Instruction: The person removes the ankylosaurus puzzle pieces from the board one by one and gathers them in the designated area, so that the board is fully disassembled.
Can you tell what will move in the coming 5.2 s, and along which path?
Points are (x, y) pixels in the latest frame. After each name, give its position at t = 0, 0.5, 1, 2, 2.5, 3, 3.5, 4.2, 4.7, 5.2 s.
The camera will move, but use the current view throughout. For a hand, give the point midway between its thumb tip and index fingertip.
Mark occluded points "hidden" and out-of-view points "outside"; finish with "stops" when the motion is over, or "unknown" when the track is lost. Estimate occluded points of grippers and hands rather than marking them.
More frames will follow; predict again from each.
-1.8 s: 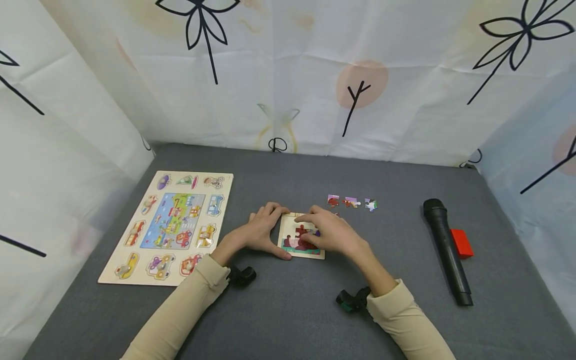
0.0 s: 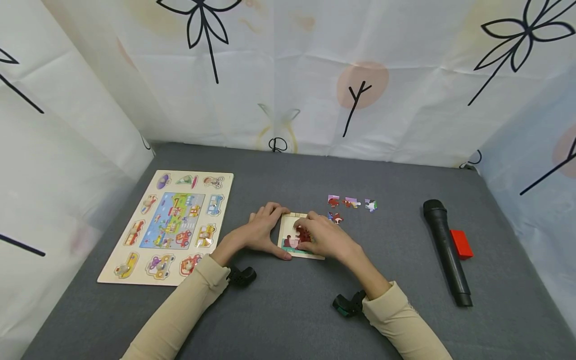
dark red jigsaw piece: (303, 235) (302, 235) (303, 235) (307, 229) (333, 214) (352, 214) stops
left hand: (290, 235) (290, 235) (290, 234) (290, 235) (290, 234) (287, 231) (286, 227) stops
right hand: (295, 240) (296, 239) (297, 236) (302, 233) (328, 218) (349, 213) (351, 216) (350, 218) (349, 219) (338, 216)

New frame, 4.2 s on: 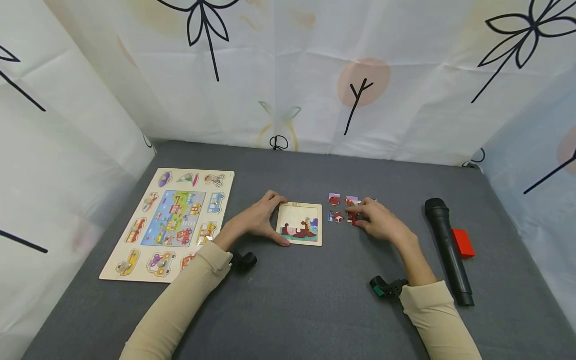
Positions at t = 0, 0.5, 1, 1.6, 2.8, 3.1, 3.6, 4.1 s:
right hand: (351, 217) (350, 218) (339, 215) (320, 214) (305, 229) stops

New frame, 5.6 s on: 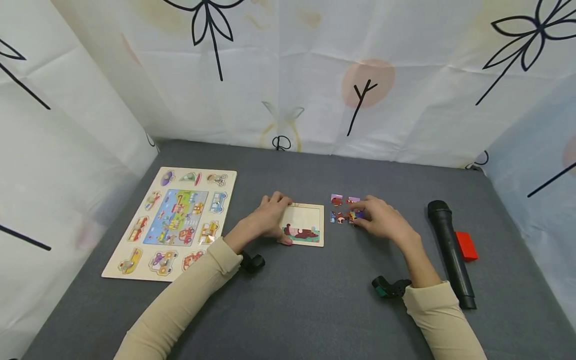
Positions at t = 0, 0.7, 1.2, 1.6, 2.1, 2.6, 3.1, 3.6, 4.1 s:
purple and orange jigsaw piece: (356, 214) (374, 218) stops
right hand: (351, 218) (369, 221) (369, 223) (366, 220) (337, 215) (306, 220) (292, 228) (286, 235) (285, 237)

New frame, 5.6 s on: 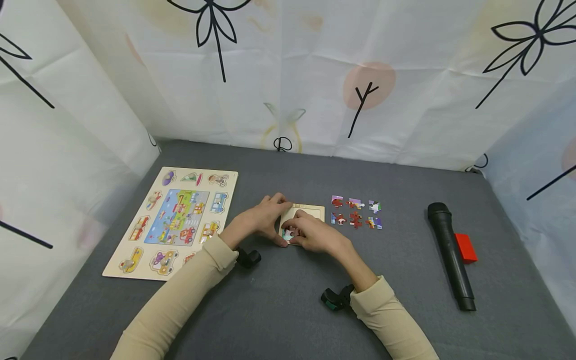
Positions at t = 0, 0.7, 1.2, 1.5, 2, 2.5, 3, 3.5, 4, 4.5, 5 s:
green jigsaw corner piece with red and pink patches: (289, 234) (305, 232) (330, 236) (334, 236) stops
right hand: (283, 236) (302, 235) (326, 240) (331, 239) (334, 239) (336, 239) (335, 238) (326, 233) (306, 233) (298, 236) (296, 239)

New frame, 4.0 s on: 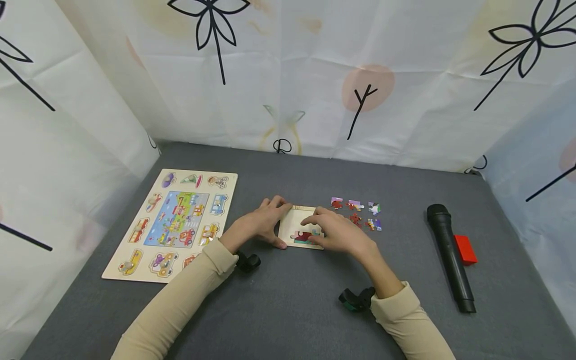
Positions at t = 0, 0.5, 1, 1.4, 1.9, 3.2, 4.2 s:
red jigsaw piece with green edge: (301, 237) (301, 237) (301, 237) (301, 236) (301, 235) (310, 234) (352, 237)
right hand: (306, 234) (297, 238) (296, 240) (296, 242) (296, 241) (305, 240) (345, 240)

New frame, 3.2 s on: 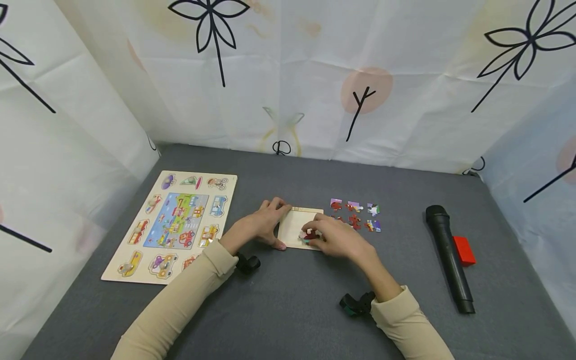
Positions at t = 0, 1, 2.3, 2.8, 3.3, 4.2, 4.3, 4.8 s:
red jigsaw piece with green edge: (310, 235) (351, 238) (356, 239) stops
right hand: (305, 241) (344, 241) (352, 241) (349, 236) (334, 232) (310, 241) (308, 243) (308, 246)

